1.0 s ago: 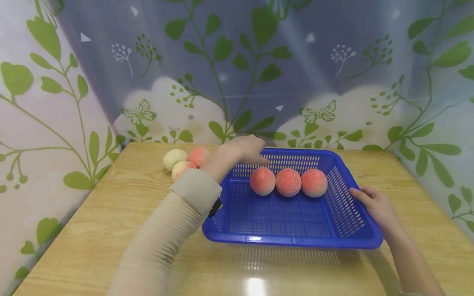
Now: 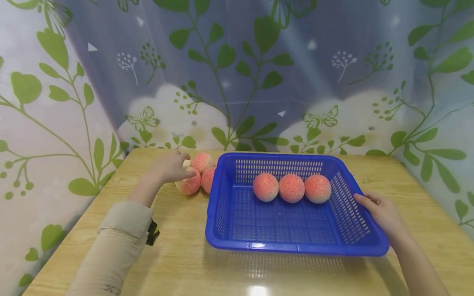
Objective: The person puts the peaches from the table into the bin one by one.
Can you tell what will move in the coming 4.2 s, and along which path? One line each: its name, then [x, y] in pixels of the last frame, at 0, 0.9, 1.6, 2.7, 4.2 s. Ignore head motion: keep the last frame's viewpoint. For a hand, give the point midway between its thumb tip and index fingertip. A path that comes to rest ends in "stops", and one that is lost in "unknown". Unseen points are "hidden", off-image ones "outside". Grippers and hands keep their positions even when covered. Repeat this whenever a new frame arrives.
pink and cream peach: [188, 182] [189, 181] [187, 191] [183, 188] [227, 150]
left hand: [195, 164] [196, 179] [192, 187] [189, 184] [228, 139]

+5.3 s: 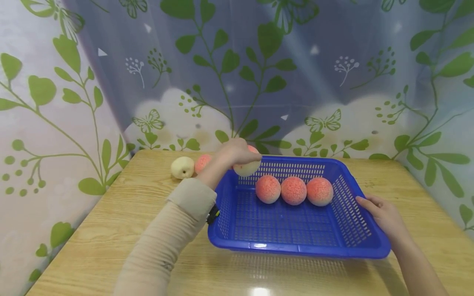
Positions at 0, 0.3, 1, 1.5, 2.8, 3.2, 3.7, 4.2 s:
pink and cream peach: [247, 161] [250, 161] [253, 163] [253, 169] [244, 188] stops
left hand: [252, 159] [256, 158] [261, 159] [261, 158] [252, 171] [249, 180] stops

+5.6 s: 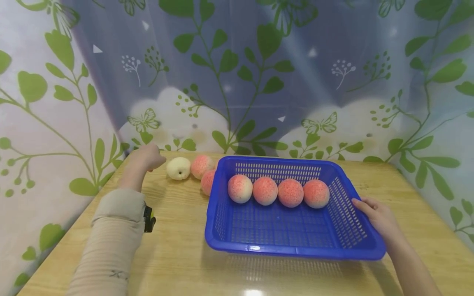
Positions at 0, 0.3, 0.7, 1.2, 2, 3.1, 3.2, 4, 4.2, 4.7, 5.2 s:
pale yellow peach with pink blush: [179, 169] [179, 169] [180, 169] [180, 169] [177, 180] [184, 152] [196, 147] [281, 159] [300, 172] [324, 209] [327, 218]
left hand: [163, 161] [167, 158] [177, 152] [182, 155] [184, 173] [190, 152] [199, 147] [283, 156] [304, 170] [327, 206] [330, 215]

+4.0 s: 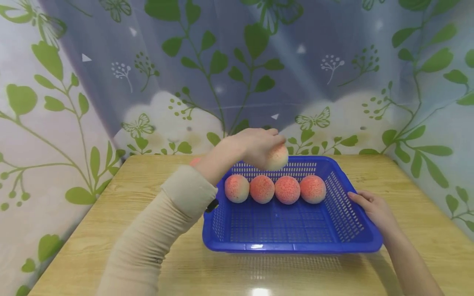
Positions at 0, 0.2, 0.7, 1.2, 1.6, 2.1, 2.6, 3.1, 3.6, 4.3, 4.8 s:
pale yellow peach with pink blush: [275, 157] [294, 169] [320, 204] [324, 213] stops
left hand: [277, 154] [298, 167] [322, 201] [326, 210] [326, 214] [328, 213] [327, 212] [326, 210] [305, 181] [206, 158] [212, 174]

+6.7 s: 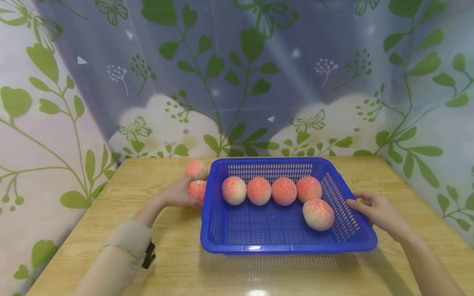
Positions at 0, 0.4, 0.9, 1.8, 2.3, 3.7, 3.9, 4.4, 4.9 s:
reddish pink peach: [197, 191] [189, 181] [189, 160] [262, 151] [290, 182] [288, 217] stops
left hand: [203, 190] [194, 181] [192, 160] [264, 151] [288, 179] [296, 220] [299, 220] [298, 216] [295, 210]

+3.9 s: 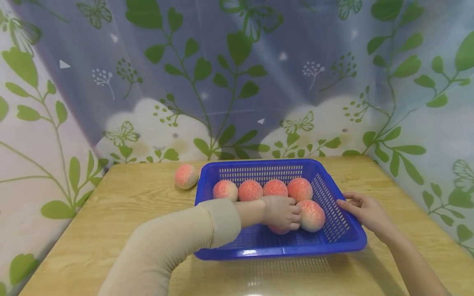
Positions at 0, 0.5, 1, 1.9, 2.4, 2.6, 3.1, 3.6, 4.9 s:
left hand: [290, 221] [289, 217] [287, 211] [282, 207] [249, 173] [231, 162] [189, 152] [180, 158] [187, 172]

